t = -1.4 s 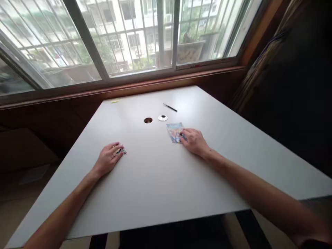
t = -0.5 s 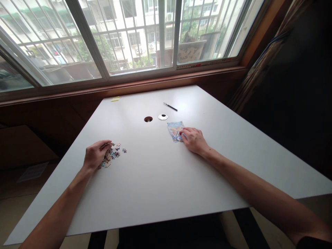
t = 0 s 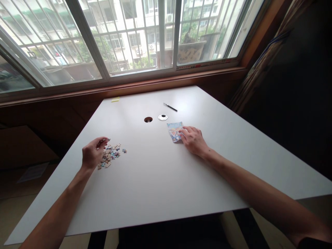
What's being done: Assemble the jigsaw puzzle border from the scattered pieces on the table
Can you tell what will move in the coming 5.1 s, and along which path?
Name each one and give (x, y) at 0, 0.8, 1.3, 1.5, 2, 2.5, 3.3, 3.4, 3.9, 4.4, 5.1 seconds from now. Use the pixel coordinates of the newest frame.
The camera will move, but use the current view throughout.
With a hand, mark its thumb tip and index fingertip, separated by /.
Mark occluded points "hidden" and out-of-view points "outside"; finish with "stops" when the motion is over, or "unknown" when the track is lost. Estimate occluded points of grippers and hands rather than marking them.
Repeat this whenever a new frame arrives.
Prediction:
dark blue puzzle piece: hidden (159, 154) (169, 150) (169, 149) (169, 147) stops
turquoise puzzle piece: hidden (153, 154) (152, 159) stops
left hand: (108, 142)/(108, 139) (153, 156)/(155, 156) (152, 158)/(154, 159) (152, 159)/(154, 161) (149, 153)/(151, 153) (147, 154)/(150, 146) (141, 151)/(143, 150) (140, 151)/(142, 150) (136, 149)/(136, 147) (144, 149)/(143, 152) (138, 158)/(138, 163)
right hand: (182, 134)/(180, 132) (161, 155)/(159, 155) (171, 149)/(169, 151) (171, 148)/(169, 149) (172, 144)/(167, 146) (177, 141)/(170, 142) (174, 143)/(169, 145) (174, 144)/(169, 145) (174, 145)/(169, 146) (173, 145)/(168, 147) (170, 146)/(167, 147)

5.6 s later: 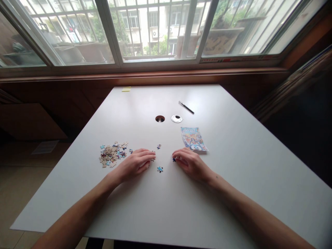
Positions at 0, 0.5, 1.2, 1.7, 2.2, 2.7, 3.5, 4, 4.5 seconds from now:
pink puzzle piece: hidden hidden (125, 143) (144, 150) stops
blue speckled puzzle piece: (131, 151) (131, 151) (131, 151) (131, 151) (131, 151) (134, 150) (139, 149) stops
multicolored puzzle piece: hidden hidden hidden hidden (119, 141) (142, 160) (142, 160) (143, 160) (147, 161)
left hand: (149, 162)/(158, 159) (146, 158)/(150, 160) (126, 143)/(125, 144) (129, 144)/(132, 144) (121, 141)/(122, 143) (145, 158)/(143, 159) (138, 150)/(141, 152) (141, 161)/(141, 160) (143, 160)/(145, 161)

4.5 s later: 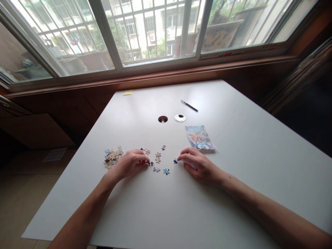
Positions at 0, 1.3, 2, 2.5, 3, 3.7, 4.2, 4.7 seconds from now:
dark blue puzzle piece: (175, 161) (175, 161) (175, 161) (175, 161) (175, 162) (167, 160) hidden hidden
left hand: (147, 163)/(150, 164) (132, 150)/(135, 151) (144, 160)/(147, 155) (140, 156)/(141, 157) (158, 173)/(160, 152) (159, 174)/(163, 163) (150, 170)/(159, 165) (137, 152)/(140, 152)
right hand: (188, 163)/(178, 162) (188, 163)/(179, 162) (188, 163)/(179, 162) (187, 163)/(179, 162) (184, 165)/(176, 162) (180, 182)/(166, 174) (179, 185)/(164, 175) (177, 183)/(167, 172)

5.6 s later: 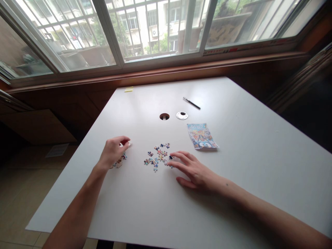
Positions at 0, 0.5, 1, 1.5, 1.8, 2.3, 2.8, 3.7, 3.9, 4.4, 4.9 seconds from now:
left hand: (128, 144)/(131, 142) (136, 145)/(137, 146) (143, 151)/(145, 152) (121, 148)/(124, 145) (125, 150)/(127, 148) (136, 147)/(138, 147) (137, 151)/(140, 150) (141, 152)/(146, 152) (123, 142)/(126, 142) (122, 147)/(121, 148) (135, 154)/(137, 158)

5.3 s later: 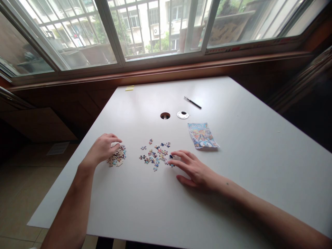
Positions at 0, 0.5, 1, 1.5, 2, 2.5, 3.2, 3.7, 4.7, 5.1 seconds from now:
left hand: (122, 144)/(123, 144) (127, 143)/(125, 144) (136, 145)/(136, 146) (133, 157)/(130, 156) (135, 155)/(136, 158) (138, 151)/(138, 151) (121, 152)/(123, 148) (123, 150)/(122, 151) (123, 141)/(130, 138) (120, 152)/(118, 151)

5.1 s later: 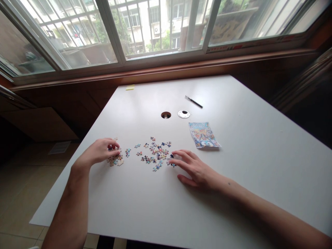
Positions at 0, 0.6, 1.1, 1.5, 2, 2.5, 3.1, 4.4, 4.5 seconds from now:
left hand: (121, 151)/(119, 150) (127, 141)/(128, 141) (134, 143)/(136, 143) (129, 141)/(129, 138) (136, 145)/(138, 146) (132, 145)/(134, 144) (125, 139)/(127, 139) (135, 155)/(134, 156) (137, 157)/(135, 157)

